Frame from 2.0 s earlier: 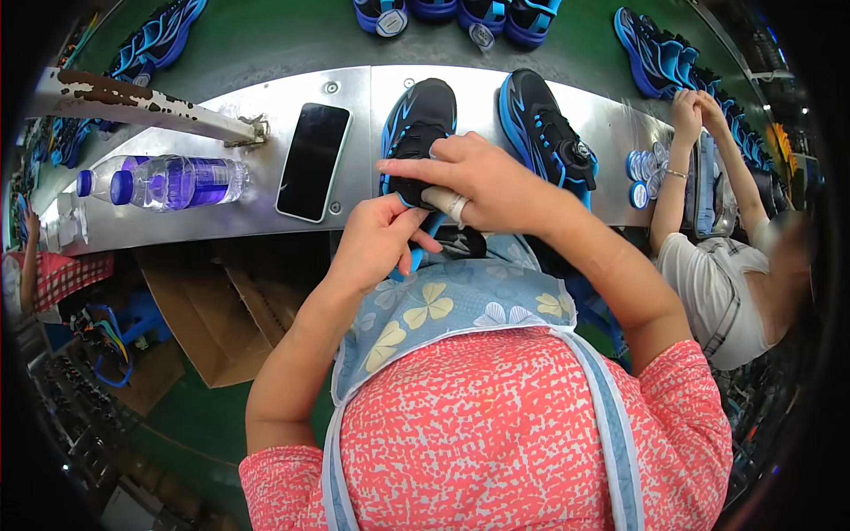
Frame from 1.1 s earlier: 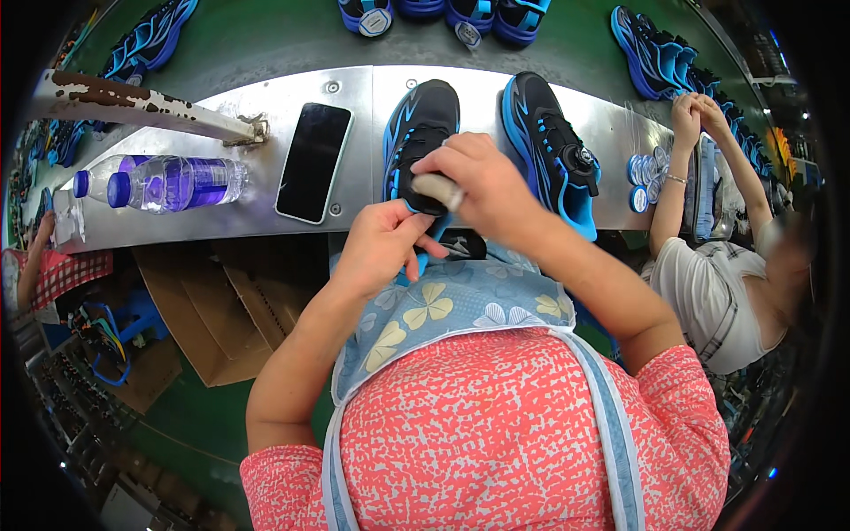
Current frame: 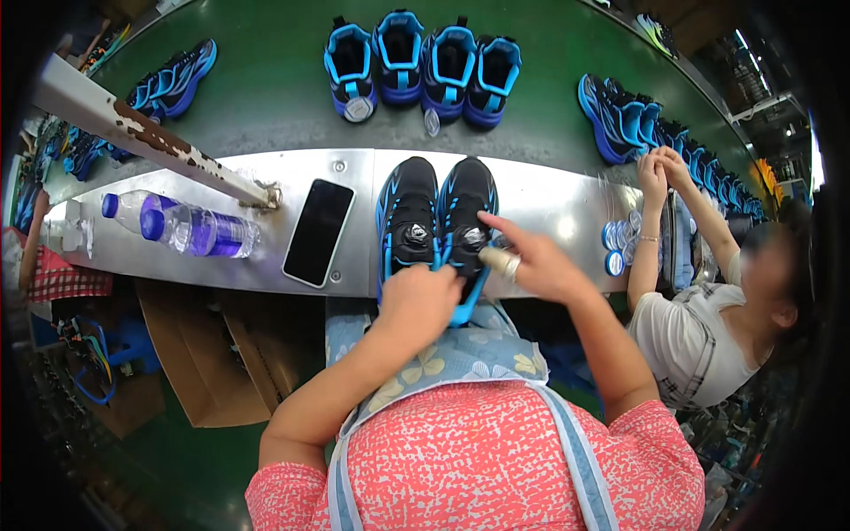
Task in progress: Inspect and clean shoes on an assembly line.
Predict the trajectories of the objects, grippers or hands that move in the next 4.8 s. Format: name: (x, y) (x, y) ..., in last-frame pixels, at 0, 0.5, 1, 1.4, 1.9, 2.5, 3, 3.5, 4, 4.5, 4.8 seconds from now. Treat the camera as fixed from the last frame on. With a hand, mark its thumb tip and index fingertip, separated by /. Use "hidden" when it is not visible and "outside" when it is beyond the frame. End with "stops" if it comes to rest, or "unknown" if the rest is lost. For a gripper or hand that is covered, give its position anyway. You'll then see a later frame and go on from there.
black and blue sneaker: (408, 226) (218, 39) (222, 75) stops
black and blue sneaker: (466, 232) (283, 35) (277, 54) stops
black and blue sneaker: (349, 70) (349, 70) (365, 56) (426, 193) (429, 218) stops
black and blue sneaker: (400, 60) (400, 60) (407, 47) (494, 215) (487, 253) (484, 243) stops
black and blue sneaker: (449, 72) (454, 62) (509, 68) stops
black and blue sneaker: (493, 81) (501, 63) (559, 90) stops
left hand: (460, 284)/(446, 283) (266, 42)/(257, 56) (389, 96)/(379, 89) (420, 268)/(426, 247) (454, 278)/(453, 258) (485, 289)/(477, 306) (483, 292)/(477, 308) (483, 289)/(480, 306) (484, 294)/(477, 310) (476, 290)/(476, 308) (477, 287)/(481, 305)
right hand: (486, 261)/(486, 221) (456, 100)/(471, 82) (417, 87)/(416, 59) (481, 304)/(488, 288) (512, 264)/(475, 226) (500, 281)/(465, 241) (486, 273)/(460, 240) (483, 267)/(460, 231) (469, 262)/(445, 222) (491, 283)/(479, 253) (485, 277)/(485, 248)

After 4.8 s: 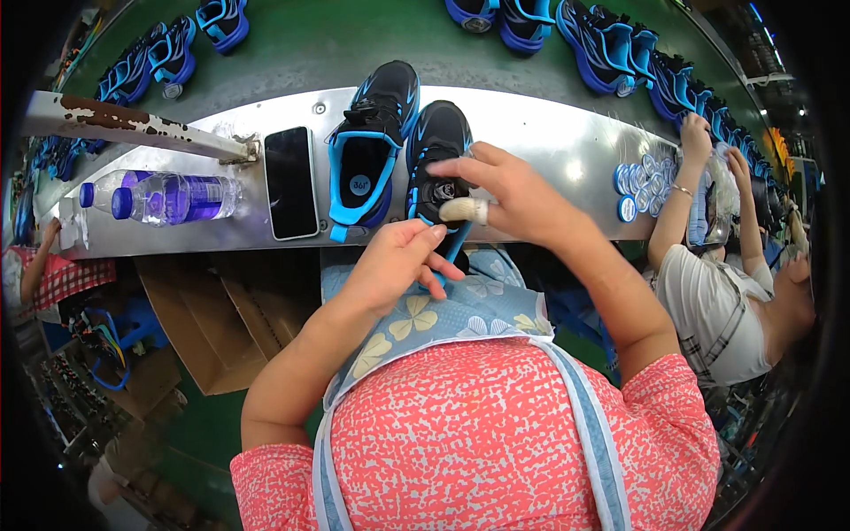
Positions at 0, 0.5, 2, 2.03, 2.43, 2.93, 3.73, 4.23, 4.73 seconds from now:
black and blue sneaker: (372, 149) (372, 149) (393, 183) (390, 186) (416, 169) (420, 157) (409, 153) (392, 162) (394, 165)
black and blue sneaker: (438, 173) (438, 173) (531, 146) stops
left hand: (443, 224)/(451, 244) (446, 228)/(458, 242) (355, 184)/(355, 174) (353, 184)/(354, 176) (401, 210)/(403, 231) (388, 218)/(394, 232) (392, 223)/(400, 239) (399, 224)/(408, 236) (403, 216)/(411, 233)
right hand: (452, 212)/(450, 180) (442, 211)/(458, 185) (412, 206)/(374, 177) (417, 209)/(379, 184) (436, 212)/(392, 174) (394, 213)/(364, 177) (388, 204)/(358, 169) (407, 207)/(366, 164) (404, 205)/(396, 172)

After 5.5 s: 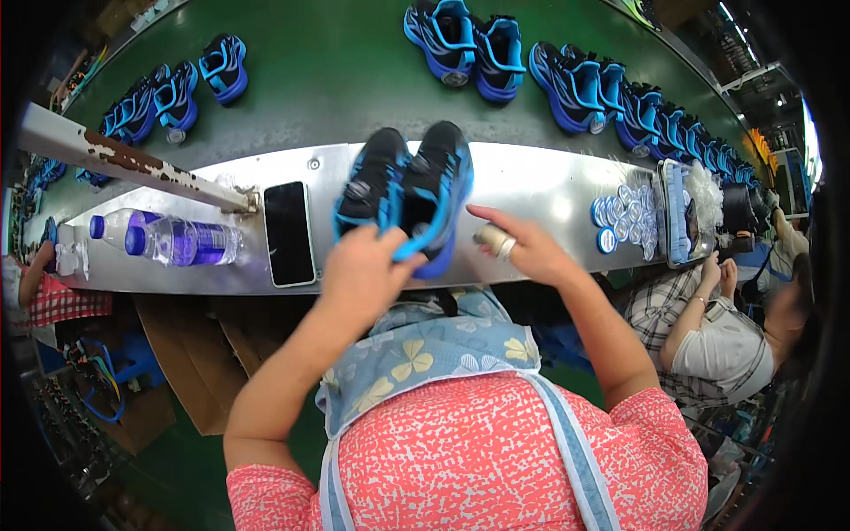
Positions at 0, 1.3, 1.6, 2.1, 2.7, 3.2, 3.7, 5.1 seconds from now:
black and blue sneaker: (372, 189) (259, 99) (365, 144) (428, 229) (432, 224) stops
black and blue sneaker: (434, 196) (332, 76) stops
left hand: (419, 262)/(397, 252) (285, 120)/(279, 115) (384, 179)/(389, 168) (430, 245)/(424, 273) (431, 262)/(442, 273) (426, 255)/(443, 273) (432, 255)/(447, 281) (439, 249)/(448, 271)
right hand: (481, 240)/(473, 209) (440, 196)/(423, 177) (460, 205)/(447, 188) (464, 235)/(445, 209) (453, 259)/(440, 230) (451, 248)/(448, 208) (435, 230)/(427, 198) (477, 247)/(452, 215)

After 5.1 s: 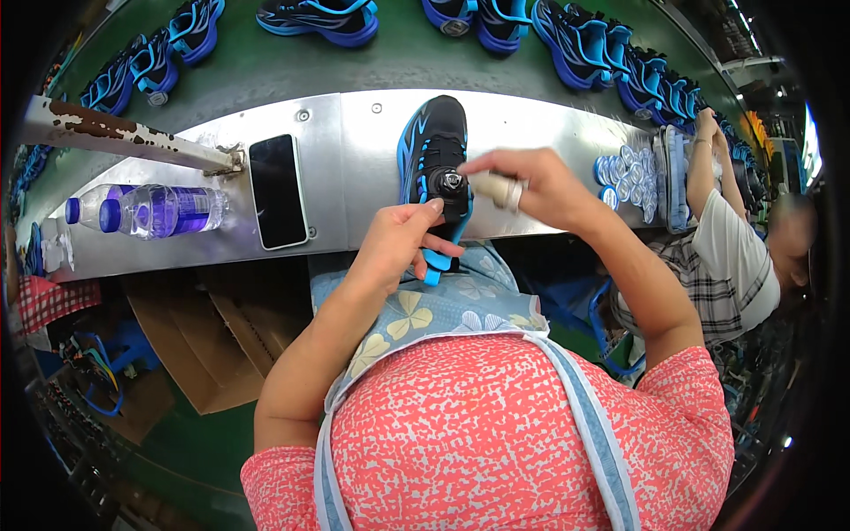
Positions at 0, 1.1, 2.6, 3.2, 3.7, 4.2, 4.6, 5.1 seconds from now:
black and blue sneaker: (436, 170) (432, 165) (250, 33) stops
black and blue sneaker: (450, 13) (450, 13) (436, 73) (402, 182) (415, 182) (401, 174) (403, 169) (395, 167)
black and blue sneaker: (502, 23) (502, 23) (491, 104) (552, 134) stops
left hand: (440, 199)/(448, 223) (439, 200)/(448, 220) (403, 98)/(379, 74) (367, 197)/(374, 168) (370, 208)/(375, 213) (389, 219)/(388, 223) (397, 215)/(386, 221) (397, 227)/(390, 232)
right hand: (482, 197)/(455, 163) (459, 200)/(437, 161) (473, 197)/(454, 130) (482, 193)/(468, 144) (435, 198)/(403, 172) (410, 206)/(367, 172) (406, 192)/(363, 147) (405, 209)/(358, 171)

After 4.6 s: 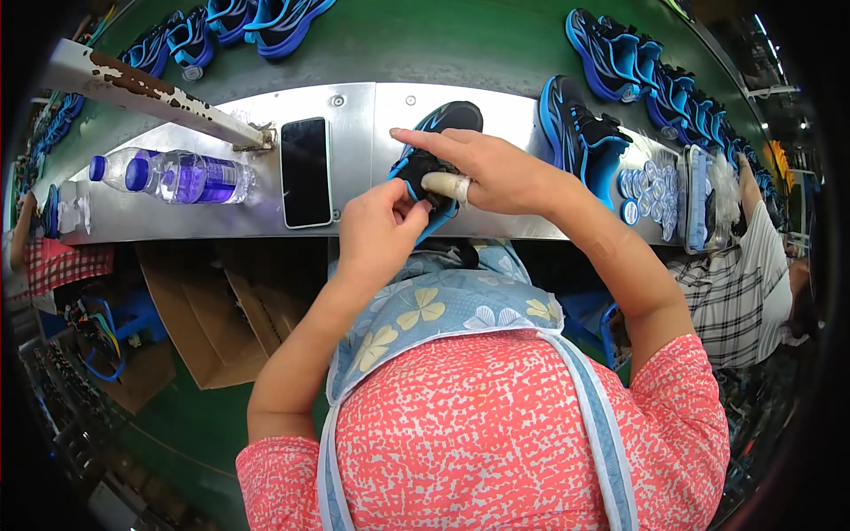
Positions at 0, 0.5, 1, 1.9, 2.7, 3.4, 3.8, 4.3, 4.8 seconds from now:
black and blue sneaker: (436, 159) (429, 158) (423, 159) (425, 154) (423, 169) (425, 171) (372, 126) stops
black and blue sneaker: (582, 141) (582, 141) (582, 141) (582, 141) (582, 141) (578, 143) (518, 172) (501, 181) (499, 170)
left hand: (424, 207)/(413, 212) (423, 218)/(415, 223) (414, 219)/(418, 218) (414, 219)/(415, 217) (439, 225)/(395, 156) (431, 277)/(428, 244) (430, 204)/(436, 170) (446, 173)/(442, 174) (487, 215)/(489, 227)
right hand: (435, 184)/(398, 135) (433, 201)/(391, 158) (426, 196)/(387, 153) (409, 195)/(387, 153) (440, 192)/(420, 168) (588, 202)/(594, 174) (461, 276)/(467, 250) (508, 228)/(485, 194) (498, 208)/(471, 161)

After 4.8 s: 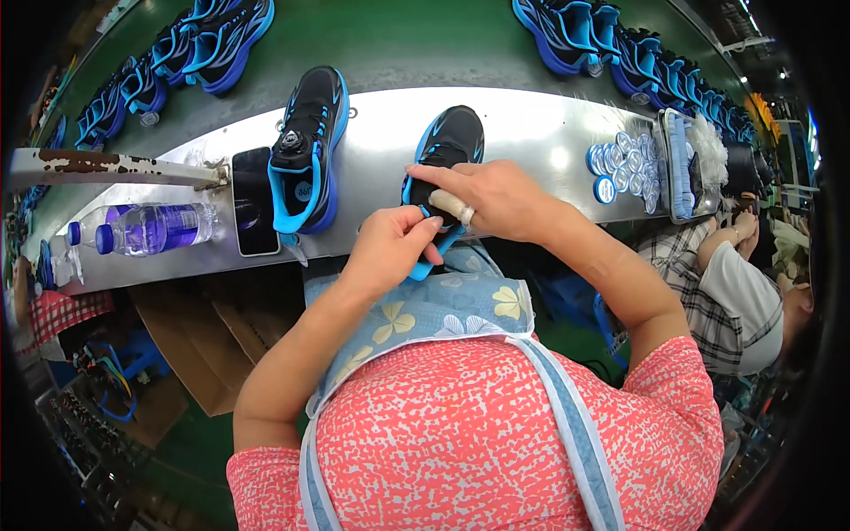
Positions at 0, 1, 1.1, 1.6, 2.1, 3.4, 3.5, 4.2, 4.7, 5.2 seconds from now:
black and blue sneaker: (307, 151) (307, 151) (307, 151) (307, 151) (307, 151) (307, 151) (307, 151) (307, 151) (307, 151) (312, 135)
black and blue sneaker: (444, 175) (432, 174) (431, 171) (428, 172) (428, 174) (423, 182) (422, 181) (425, 181) (426, 181) (380, 181)
left hand: (439, 223)/(444, 235) (435, 222)/(440, 239) (438, 221)/(442, 239) (433, 224)/(443, 237) (435, 226)/(443, 237) (447, 217)/(403, 156) (447, 217)/(404, 156) (446, 218)/(405, 156) (449, 213)/(405, 153) (361, 224)/(343, 192)
right hand: (450, 214)/(414, 170) (437, 201)/(400, 157) (431, 198)/(395, 155) (435, 199)/(395, 158) (438, 207)/(393, 164) (432, 186)/(414, 129) (436, 187)/(419, 130) (445, 206)/(421, 153) (448, 198)/(426, 171) (414, 199)/(412, 168)

